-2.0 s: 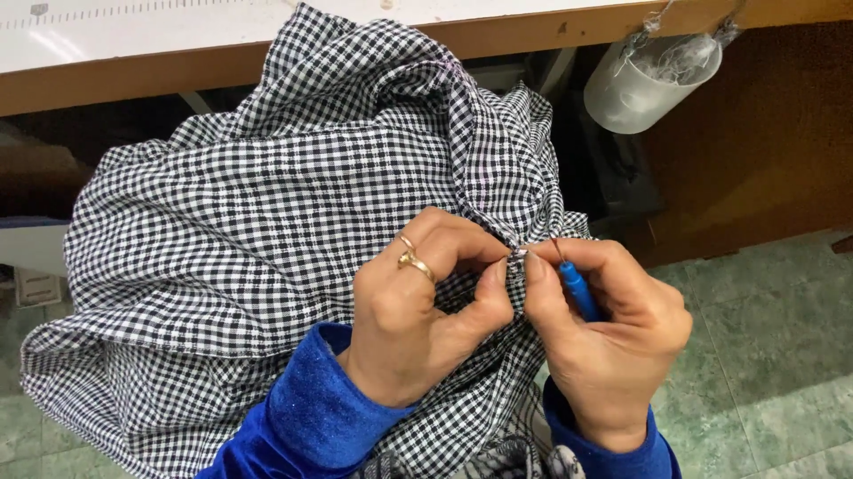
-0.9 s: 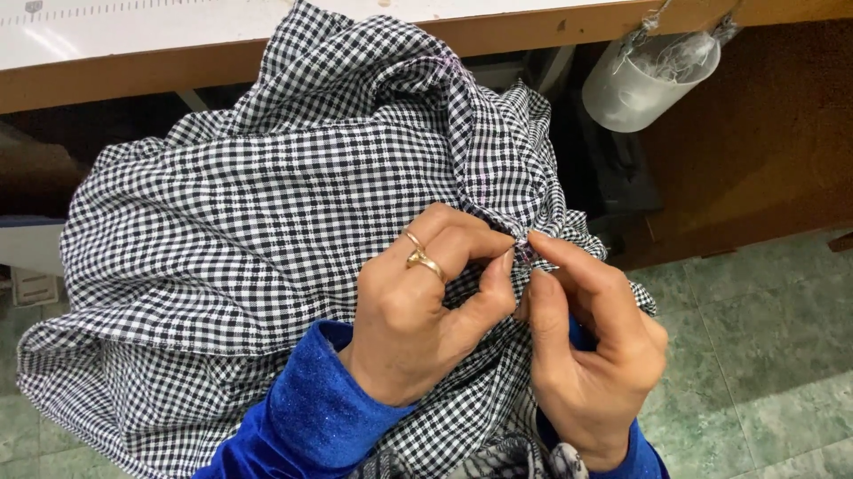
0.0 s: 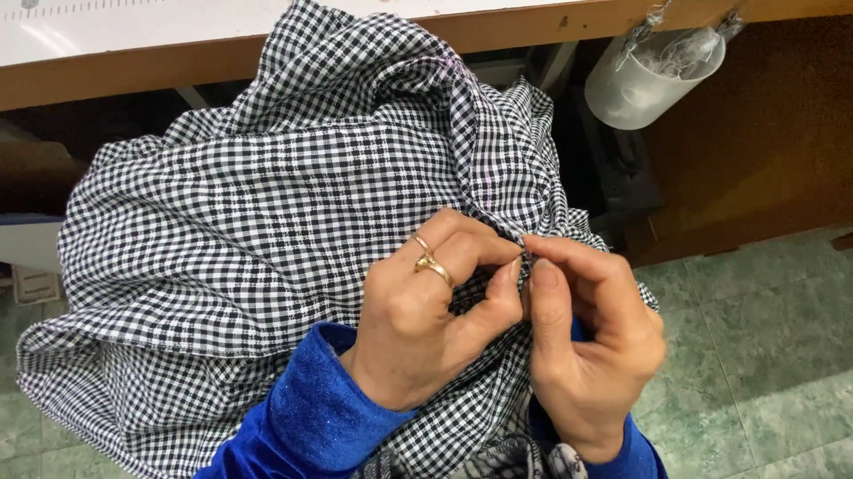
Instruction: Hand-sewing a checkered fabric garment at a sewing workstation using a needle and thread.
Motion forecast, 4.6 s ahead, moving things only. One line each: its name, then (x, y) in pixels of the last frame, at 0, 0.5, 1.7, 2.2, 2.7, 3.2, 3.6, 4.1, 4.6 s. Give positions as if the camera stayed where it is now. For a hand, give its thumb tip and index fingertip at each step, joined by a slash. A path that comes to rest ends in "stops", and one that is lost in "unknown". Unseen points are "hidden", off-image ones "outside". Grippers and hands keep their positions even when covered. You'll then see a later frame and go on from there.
blue-handled seam ripper: (573, 323) (576, 285) (572, 321) (572, 321) (571, 324) (568, 324) (565, 323) (564, 329) (565, 320)
right hand: (549, 264)/(540, 249) (536, 252)/(542, 251) (538, 267)/(532, 243) (537, 265)/(533, 246) (537, 268)/(533, 249) (536, 269)/(529, 252) (526, 271)/(524, 254) (530, 265)/(532, 257) (523, 270)/(532, 244)

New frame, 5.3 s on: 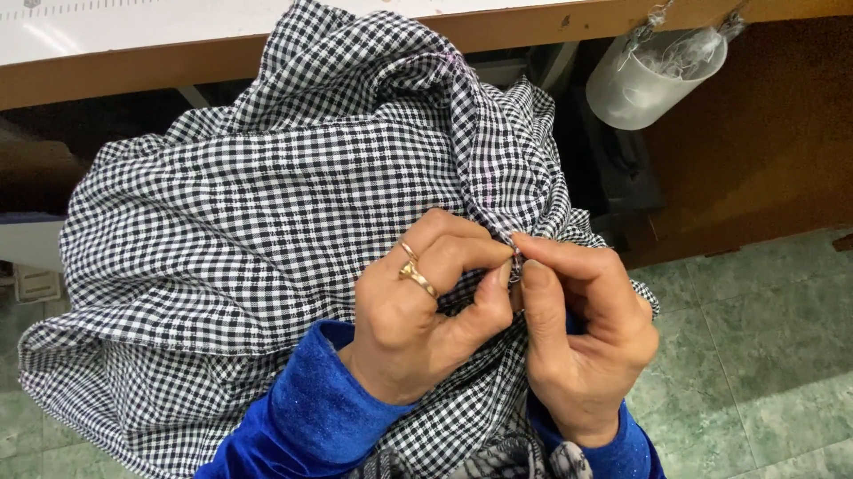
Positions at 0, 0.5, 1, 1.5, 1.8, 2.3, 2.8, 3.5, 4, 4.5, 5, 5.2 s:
blue-handled seam ripper: (570, 321) hidden hidden hidden hidden hidden hidden (575, 278) (579, 283) (611, 274) (572, 322) (573, 322)
right hand: (536, 262)/(527, 243) (527, 256)/(519, 243) (542, 250)/(509, 236) (541, 259)/(514, 234) (540, 260)/(513, 234) (538, 258)/(515, 236) (543, 228)/(522, 260) (524, 246)/(531, 247) (536, 251)/(534, 238) (588, 237)/(575, 214) (531, 271)/(523, 231) (532, 271)/(524, 233)

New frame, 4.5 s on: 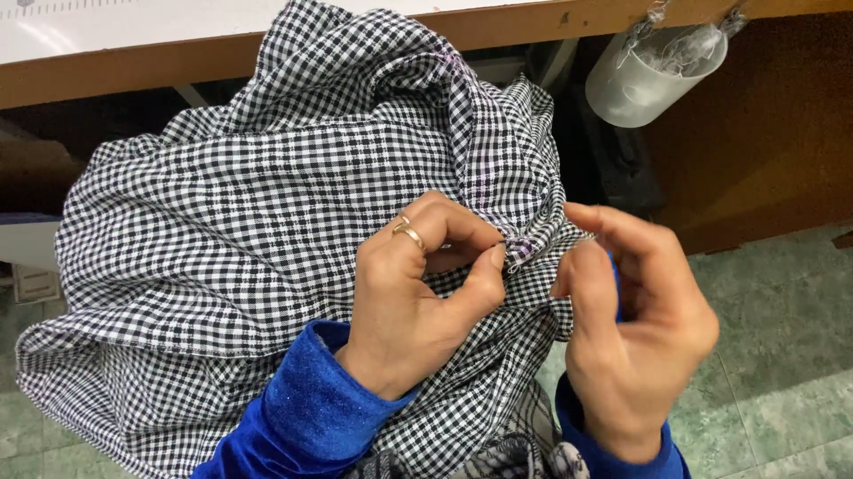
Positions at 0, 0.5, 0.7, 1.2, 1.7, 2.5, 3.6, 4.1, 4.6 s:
blue-handled seam ripper: (612, 273) (572, 321) (573, 321) (573, 322) (572, 323) (562, 319) (588, 293) (590, 316) (593, 340)
left hand: (499, 250)/(490, 258) (499, 251)/(493, 252) (499, 251)/(493, 252) (497, 252)/(491, 257) (499, 253)/(492, 262) (504, 258)/(499, 268) (519, 269)/(508, 271) (513, 263)/(510, 277) (512, 262)/(509, 280)
right hand: (588, 236)/(575, 212) (531, 270)/(524, 230) (533, 270)/(524, 231) (535, 269)/(521, 234) (535, 270)/(520, 236) (525, 255)/(521, 251) (539, 264)/(545, 263) (574, 288)/(551, 255) (546, 284)/(538, 243)

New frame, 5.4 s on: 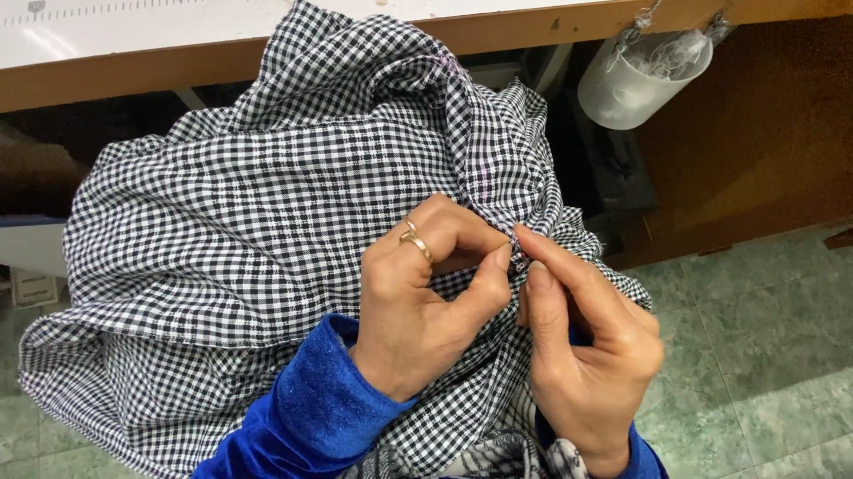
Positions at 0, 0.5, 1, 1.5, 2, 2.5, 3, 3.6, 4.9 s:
blue-handled seam ripper: (573, 323) (567, 326) (563, 327) (563, 328) (563, 329) (563, 329) (565, 329) (561, 331) (571, 283)
right hand: (539, 267)/(527, 232) (535, 267)/(526, 237) (532, 266)/(526, 240) (535, 270)/(525, 243) (535, 267)/(526, 240) (532, 265)/(526, 241) (535, 269)/(526, 242) (530, 268)/(524, 241) (528, 254)/(534, 254)

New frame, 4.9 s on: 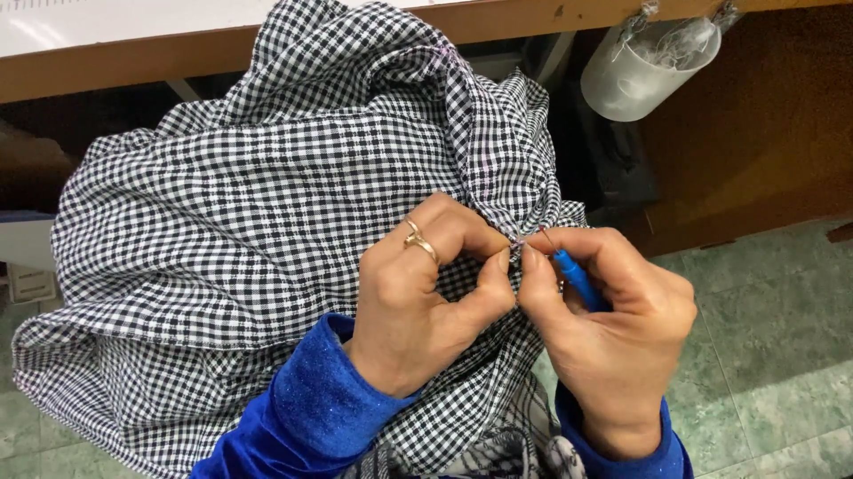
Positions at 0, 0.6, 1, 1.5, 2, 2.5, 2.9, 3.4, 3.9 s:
blue-handled seam ripper: (576, 278) (581, 275) (577, 319) (576, 314) (574, 314) (571, 317) (575, 323) hidden hidden
right hand: (531, 248)/(537, 248) (541, 239)/(540, 231) (538, 265)/(526, 236) (538, 260)/(528, 232) (539, 259)/(527, 234) (537, 260)/(530, 237) (537, 262)/(526, 239) (540, 267)/(524, 243) (540, 270)/(527, 241)

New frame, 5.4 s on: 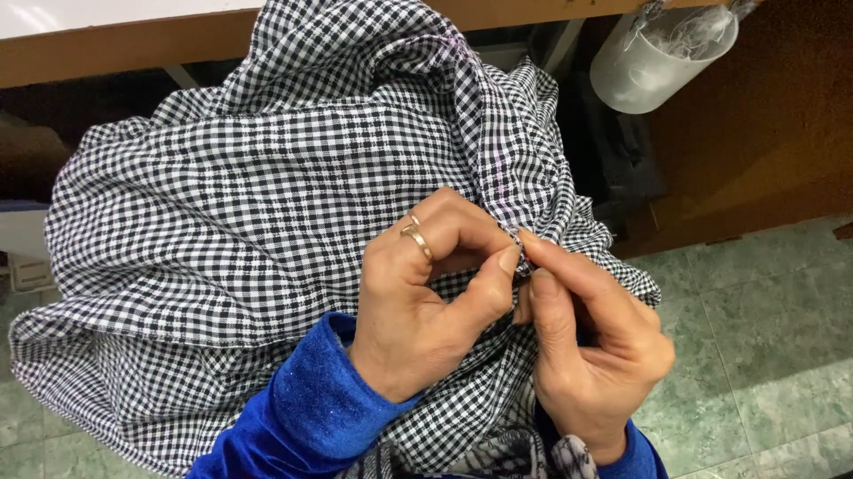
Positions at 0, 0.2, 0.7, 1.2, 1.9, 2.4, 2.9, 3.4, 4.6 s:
blue-handled seam ripper: hidden hidden hidden hidden hidden (591, 288) (591, 307) (592, 328) (586, 323)
right hand: (538, 270)/(535, 238) (540, 268)/(534, 239) (536, 270)/(532, 238) (537, 268)/(531, 240) (553, 243)/(534, 234) (550, 246)/(556, 246) (570, 272)/(552, 238) (550, 265)/(541, 234) (547, 261)/(539, 236)

